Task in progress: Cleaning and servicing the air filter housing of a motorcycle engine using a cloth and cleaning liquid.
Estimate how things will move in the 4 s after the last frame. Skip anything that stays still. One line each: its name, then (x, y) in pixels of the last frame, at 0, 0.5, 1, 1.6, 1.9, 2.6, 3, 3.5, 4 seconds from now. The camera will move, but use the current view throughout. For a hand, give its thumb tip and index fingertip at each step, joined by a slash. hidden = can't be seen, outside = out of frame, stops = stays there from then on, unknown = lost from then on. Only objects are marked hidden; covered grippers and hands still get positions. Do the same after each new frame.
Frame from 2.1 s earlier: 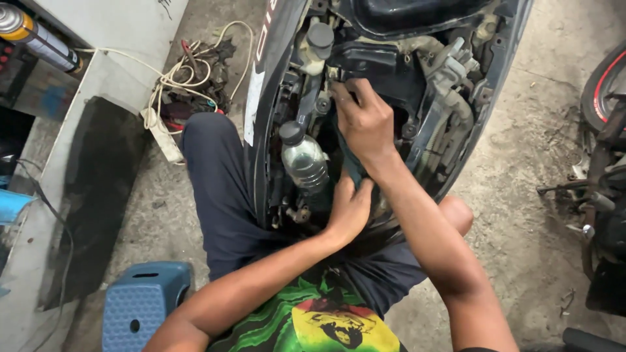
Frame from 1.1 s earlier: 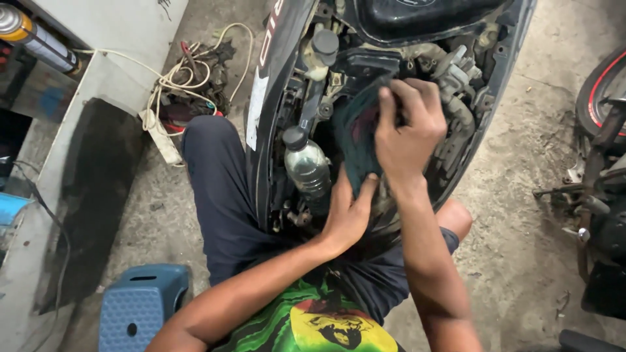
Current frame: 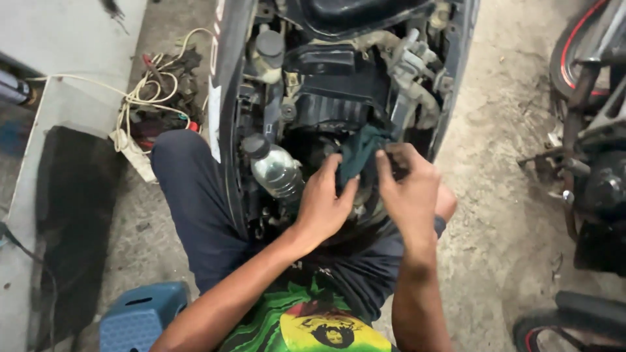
dark green and tan cleaning rag: (360, 152) (354, 148) (353, 162) (349, 165) (366, 170) (326, 175) (339, 159) (342, 152) (357, 162)
clear plastic bottle with dark cap: (277, 172) (277, 172) (277, 172) (277, 172) (277, 172) (290, 177) (299, 199) (308, 215) (316, 204)
left hand: (358, 179)/(347, 161) (342, 160)/(311, 123) (331, 115)/(283, 86) (329, 95)/(289, 77) (294, 205)/(252, 178) (315, 178)/(260, 146) (333, 201)/(291, 169) (333, 234)/(327, 189) (332, 228)/(331, 179)
right hand: (380, 151)/(385, 150) (358, 155)/(372, 153) (357, 161)/(365, 155) (366, 149)/(368, 145) (408, 158)/(403, 162) (338, 153)/(341, 154) (382, 144)/(383, 147) (340, 164)/(356, 162) (381, 158)/(401, 126)

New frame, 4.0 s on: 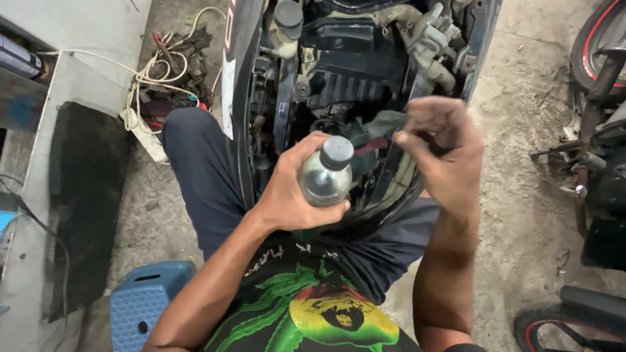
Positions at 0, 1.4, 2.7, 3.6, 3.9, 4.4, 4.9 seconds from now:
dark green and tan cleaning rag: (370, 135) (364, 139) (387, 119) (390, 119) (397, 133) (420, 120) (397, 130)
clear plastic bottle with dark cap: (325, 179) (321, 181) (351, 168) (336, 156) (338, 175) (342, 165) (348, 172)
left hand: (342, 201)/(343, 151) (343, 204)/(341, 155) (371, 199)/(374, 139) (363, 184)/(354, 126) (359, 206)/(360, 154) (368, 201)/(366, 137) (364, 200)/(362, 142)
right hand: (394, 132)/(417, 98) (418, 111)/(384, 138) (390, 127)/(397, 123) (428, 94)/(437, 103) (436, 96)/(440, 99) (463, 53)/(467, 59) (452, 142)/(449, 150)

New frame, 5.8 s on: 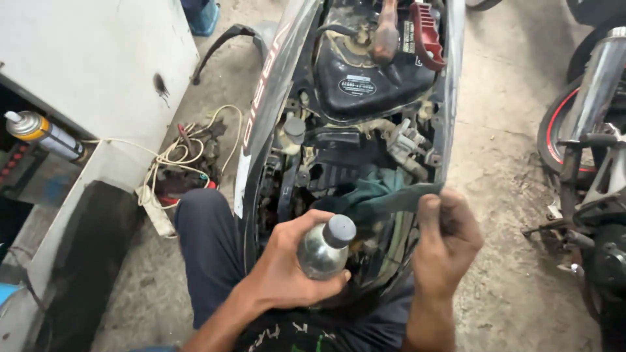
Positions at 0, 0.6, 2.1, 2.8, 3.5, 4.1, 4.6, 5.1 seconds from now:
dark green and tan cleaning rag: (377, 196) (368, 210) (360, 221) (346, 229) (354, 223) (353, 243) (337, 248) (291, 256)
clear plastic bottle with dark cap: (322, 252) (298, 281) (278, 289) (101, 235) (163, 272) stops
left hand: (348, 273)/(343, 229) (341, 276)/(335, 241) (343, 290)/(324, 230) (127, 220)/(61, 208) (149, 271)/(148, 268) (213, 296)/(171, 272) (309, 304)/(313, 277) (294, 277)/(295, 258)
right hand: (431, 196)/(430, 196) (373, 218)/(376, 214) (365, 215)/(364, 215) (414, 216)/(409, 216) (423, 214)/(411, 226) (422, 250)/(432, 265) (380, 206)/(379, 208) (300, 199)/(315, 180)

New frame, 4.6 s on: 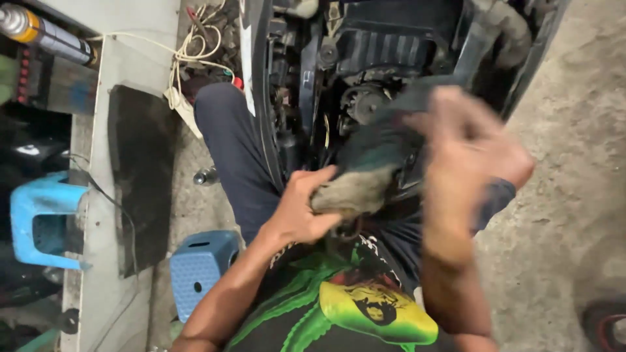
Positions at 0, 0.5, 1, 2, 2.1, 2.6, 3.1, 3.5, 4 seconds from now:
dark green and tan cleaning rag: (374, 152) (320, 161) (320, 165) (319, 153) (313, 164) (310, 152) (328, 152) (320, 145) (318, 126)
left hand: (341, 213)/(346, 185) (325, 184)/(326, 163) (325, 189)/(323, 175) (328, 189)/(316, 167) (324, 194)/(316, 177) (322, 196)/(308, 168) (340, 202)/(325, 183) (334, 185)/(319, 157) (327, 179)/(315, 150)
right hand: (439, 91)/(437, 94) (329, 90)/(348, 62) (321, 101)/(354, 59) (332, 81)/(344, 61) (322, 93)/(331, 69) (325, 90)/(329, 83) (337, 82)/(336, 74) (316, 75)/(307, 49) (334, 37)/(337, 27)

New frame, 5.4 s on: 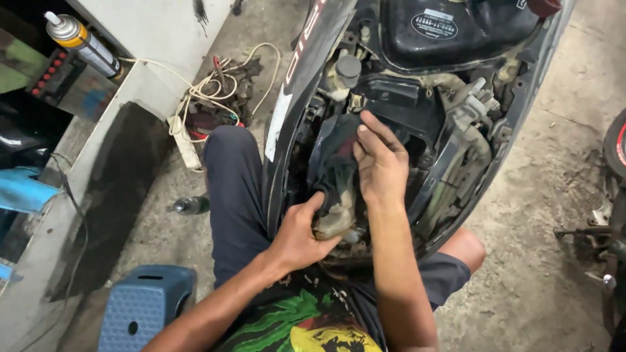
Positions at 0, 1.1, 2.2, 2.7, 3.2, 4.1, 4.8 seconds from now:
dark green and tan cleaning rag: (335, 168) (326, 157) (330, 157) (329, 153) (326, 154) (318, 163) (320, 157)
left hand: (340, 232)/(331, 195) (339, 209)/(330, 180) (344, 212)/(339, 183) (340, 208)/(333, 180) (339, 206)/(334, 179) (335, 215)/(331, 189) (337, 210)/(331, 181)
right hand: (357, 130)/(365, 115) (343, 88)/(351, 100) (351, 98)/(350, 107) (356, 98)/(352, 114) (354, 95)/(350, 113) (333, 107)/(330, 124) (346, 98)/(334, 117)

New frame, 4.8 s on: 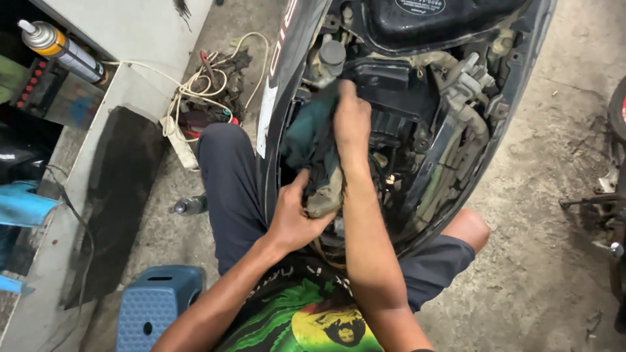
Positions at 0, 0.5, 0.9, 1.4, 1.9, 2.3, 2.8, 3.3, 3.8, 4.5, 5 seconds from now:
dark green and tan cleaning rag: (315, 149) (321, 152) (333, 142) (320, 151) (324, 142) (320, 144) (324, 147) (320, 145) (313, 148) (315, 150) (328, 146)
left hand: (336, 202)/(328, 173) (337, 205)/(333, 178) (347, 203)/(340, 177) (346, 203)/(335, 183) (342, 194)/(318, 150) (329, 192)/(323, 162) (349, 193)/(338, 171) (343, 193)/(327, 158) (336, 188)/(319, 153) (338, 193)/(325, 167) (347, 202)/(331, 176)
right hand: (338, 85)/(327, 105) (352, 93)/(346, 113) (365, 60)/(373, 75) (330, 84)/(341, 56) (352, 63)/(357, 41) (339, 79)/(354, 61) (330, 80)/(327, 73) (323, 77)/(330, 50) (325, 79)/(331, 68) (327, 86)/(329, 81) (357, 83)/(352, 78)

